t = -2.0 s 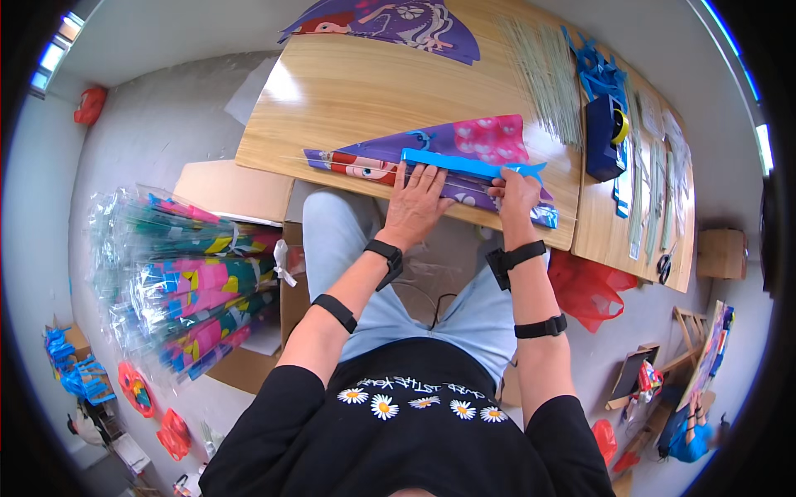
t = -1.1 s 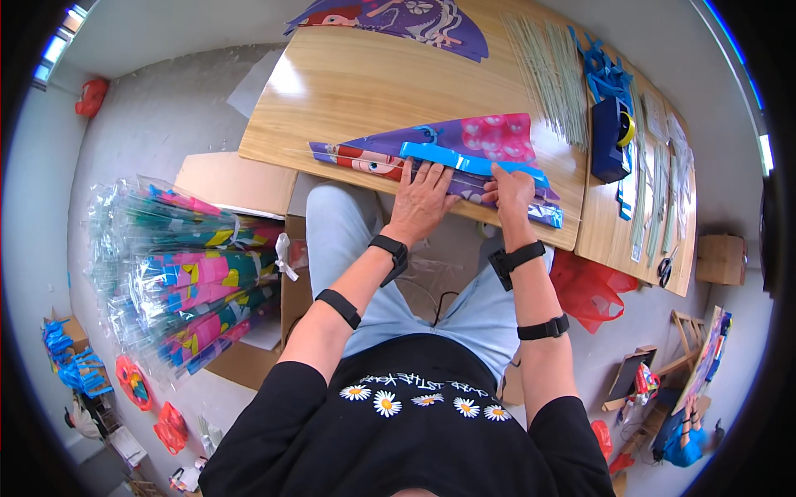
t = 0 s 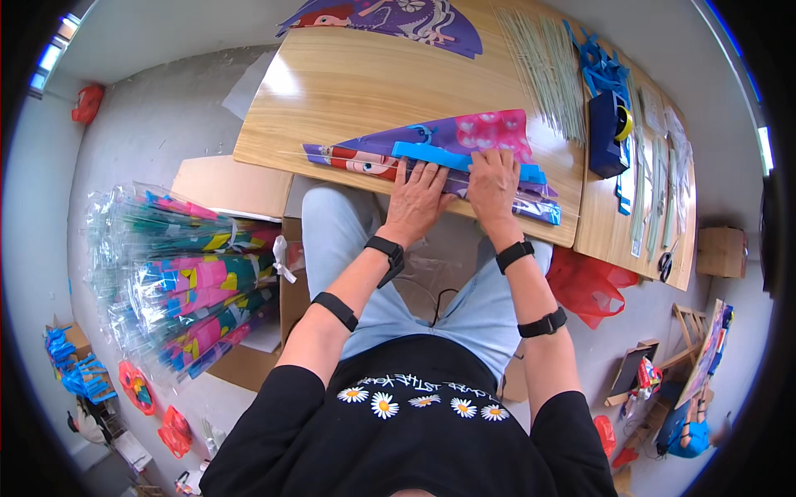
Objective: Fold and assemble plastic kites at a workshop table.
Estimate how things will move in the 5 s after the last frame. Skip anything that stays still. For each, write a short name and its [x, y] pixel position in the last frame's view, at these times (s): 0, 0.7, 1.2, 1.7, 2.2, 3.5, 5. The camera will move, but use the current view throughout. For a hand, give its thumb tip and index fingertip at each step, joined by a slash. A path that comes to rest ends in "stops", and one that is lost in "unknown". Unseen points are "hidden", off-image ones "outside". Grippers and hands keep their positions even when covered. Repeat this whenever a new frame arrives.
left hand: [452, 196]/[447, 163] [447, 196]/[446, 164] [414, 181]/[422, 165] [415, 150]/[414, 137] [414, 152]/[410, 147] [418, 185]/[420, 169] [415, 149]/[413, 153]
right hand: [473, 168]/[475, 161] [451, 193]/[478, 159] [445, 197]/[477, 159] [444, 198]/[476, 159] unknown

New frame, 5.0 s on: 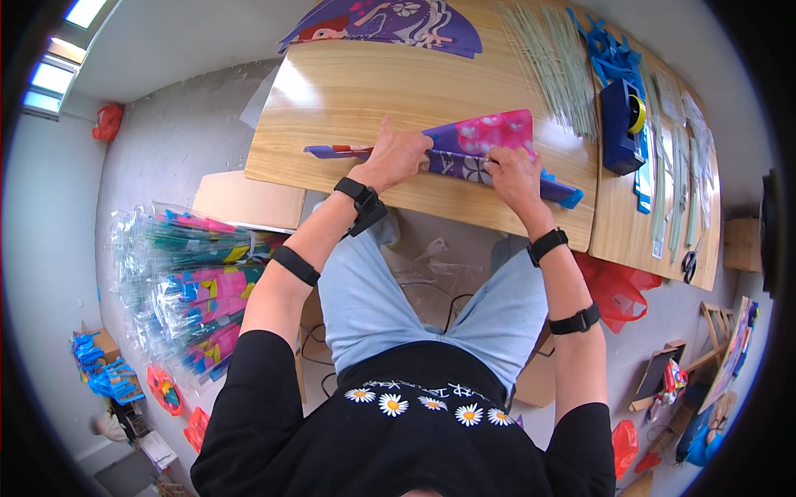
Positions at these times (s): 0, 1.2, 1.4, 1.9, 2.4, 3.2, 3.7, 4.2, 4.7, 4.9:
purple and pink printed kite: [450, 155] [458, 153] [455, 153] [443, 152] [444, 150] [450, 151] [454, 152] [450, 173] [442, 174] [441, 175]
right hand: [488, 166]/[490, 162] [484, 162]/[495, 154] [479, 175]/[491, 152] [471, 199]/[481, 159] unknown

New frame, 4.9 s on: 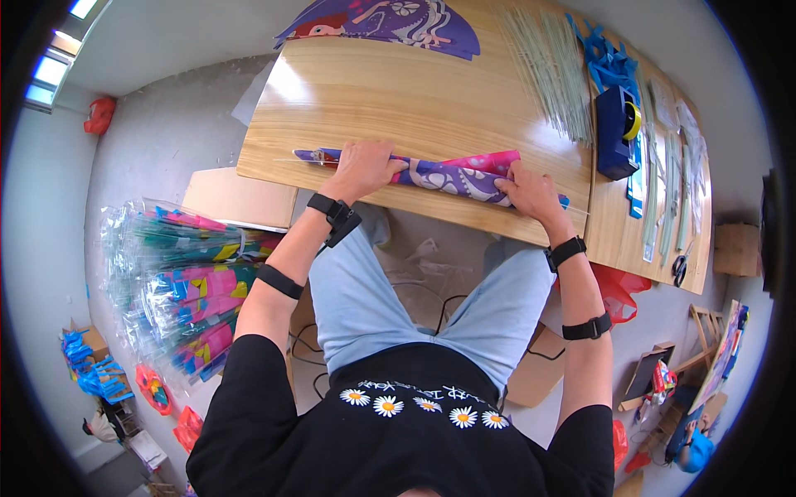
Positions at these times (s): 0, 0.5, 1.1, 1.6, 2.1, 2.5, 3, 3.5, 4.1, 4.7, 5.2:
purple and pink printed kite: [435, 175] [430, 170] [435, 169] [442, 172] [441, 172] [426, 157] [466, 151] [474, 150] [464, 152] [472, 140] [398, 63]
clear plastic sleeve: hidden hidden hidden hidden hidden hidden hidden [310, 251] [283, 241] [205, 235] [325, 218]
left hand: [402, 163]/[385, 160] [471, 225]/[476, 188] [473, 224]/[476, 187] [468, 215]/[479, 185] [471, 216]/[487, 188] [488, 208]/[496, 191] [322, 221]/[321, 217] [303, 261]/[298, 258] [273, 265]/[274, 268] [186, 241]/[192, 242] [332, 172]/[357, 164]
right hand: [497, 181]/[511, 177] [502, 174]/[516, 164] [495, 190]/[494, 185] [490, 217]/[508, 186] [514, 217]/[533, 189] [508, 179]/[510, 159] [527, 193]/[524, 185] [531, 218]/[526, 208] [520, 223]/[515, 213] [528, 215]/[523, 202] [472, 198]/[437, 134]

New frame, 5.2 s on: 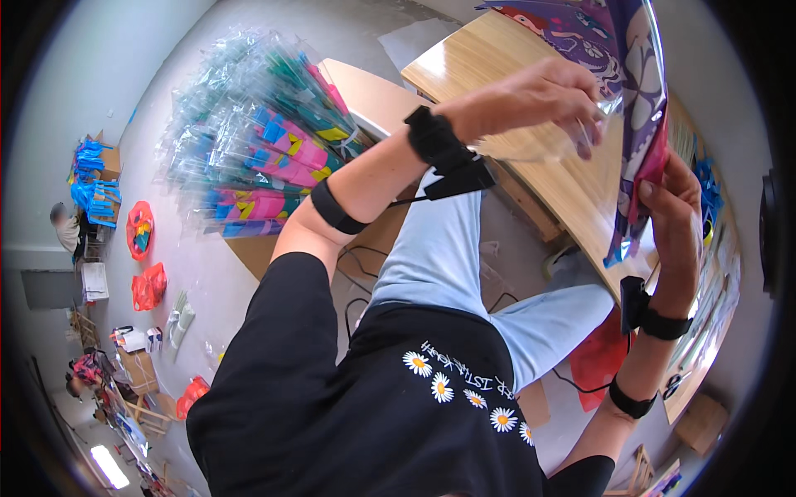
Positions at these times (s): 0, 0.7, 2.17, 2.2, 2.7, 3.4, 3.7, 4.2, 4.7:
purple and pink printed kite: [644, 87] [650, 117] [646, 228] [646, 233] [617, 258] [575, 314] [576, 310] [576, 307] [579, 323]
clear plastic sleeve: [547, 137] [579, 192] [552, 121] [556, 120] [569, 123] [541, 100] [541, 100] [547, 104] [555, 107]
left hand: [589, 110]/[594, 119] [536, 172]/[543, 163] [587, 57]/[585, 55] [591, 54]/[590, 51] [538, 161]/[549, 151] [544, 167]/[542, 157] [547, 165]/[548, 158] [553, 162]/[560, 160] [570, 172]/[570, 170]
right hand: [644, 188]/[634, 141] [657, 227]/[647, 193] [626, 299]/[627, 290] [624, 302]/[625, 293] [605, 333]/[605, 325] [577, 396]/[578, 386] [579, 390]/[581, 380] [578, 391]/[583, 382] [579, 401]/[588, 390]

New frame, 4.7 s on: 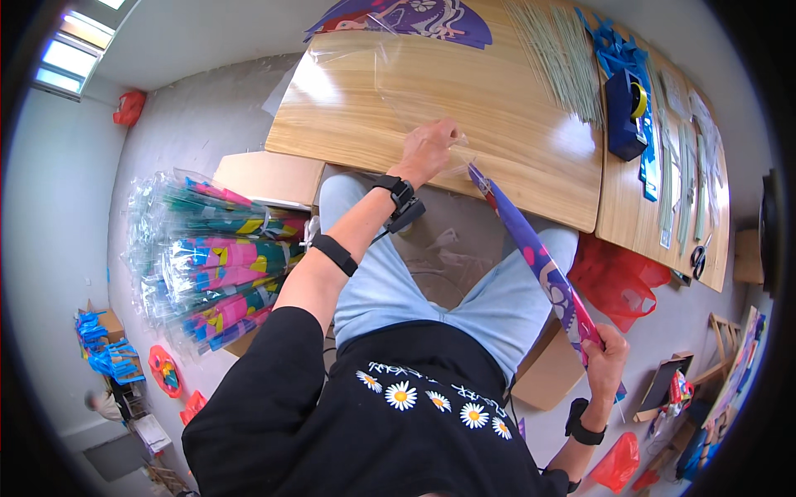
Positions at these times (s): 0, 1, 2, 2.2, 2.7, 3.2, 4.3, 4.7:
purple and pink printed kite: [546, 271] [554, 278] [541, 267] [540, 267] [531, 268] [511, 240] [492, 202] [494, 197]
clear plastic sleeve: [400, 89] [403, 92] [399, 89] [400, 89] [438, 92] [449, 140] [471, 165] [488, 185]
left hand: [452, 138]/[452, 135] [452, 146]/[453, 141] [452, 146]/[455, 141] [454, 148]/[460, 143] [482, 164]/[486, 159] [537, 264]/[546, 258] [505, 206]/[504, 199] [504, 200]/[503, 195]
right hand: [587, 345]/[592, 331] [597, 359]/[598, 347] [584, 351]/[587, 337] [584, 350]/[587, 336] [570, 345]/[567, 331] [552, 317]/[564, 282] [543, 289]/[554, 259] [575, 329]/[572, 319]

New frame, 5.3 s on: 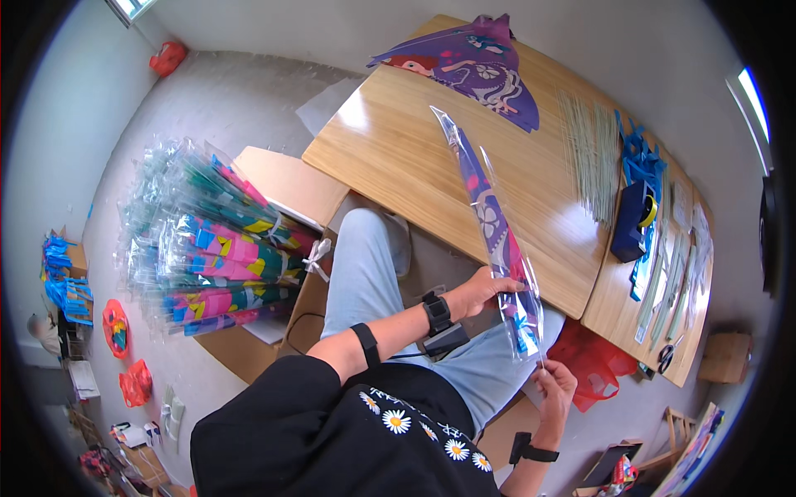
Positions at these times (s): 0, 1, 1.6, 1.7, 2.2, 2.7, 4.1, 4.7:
purple and pink printed kite: [494, 227] [529, 127] [518, 130] [518, 130] [518, 143] [518, 138] [517, 153] [518, 154]
clear plastic sleeve: [496, 236] [527, 150] [509, 148] [508, 150] [513, 160] [513, 156] [514, 171] [516, 171]
left hand: [522, 286]/[525, 279] [516, 190]/[505, 180] [461, 216]/[475, 195] [459, 229]/[473, 207] [474, 239]/[487, 220] [475, 235]/[486, 214] [480, 239]/[493, 237] [483, 238]/[495, 236]
right hand: [542, 370]/[541, 366] [511, 265]/[504, 271] [485, 230]/[496, 209] [476, 236]/[485, 210] [484, 253]/[503, 224] [485, 248]/[509, 218] [487, 257]/[486, 254] [480, 253]/[480, 245]

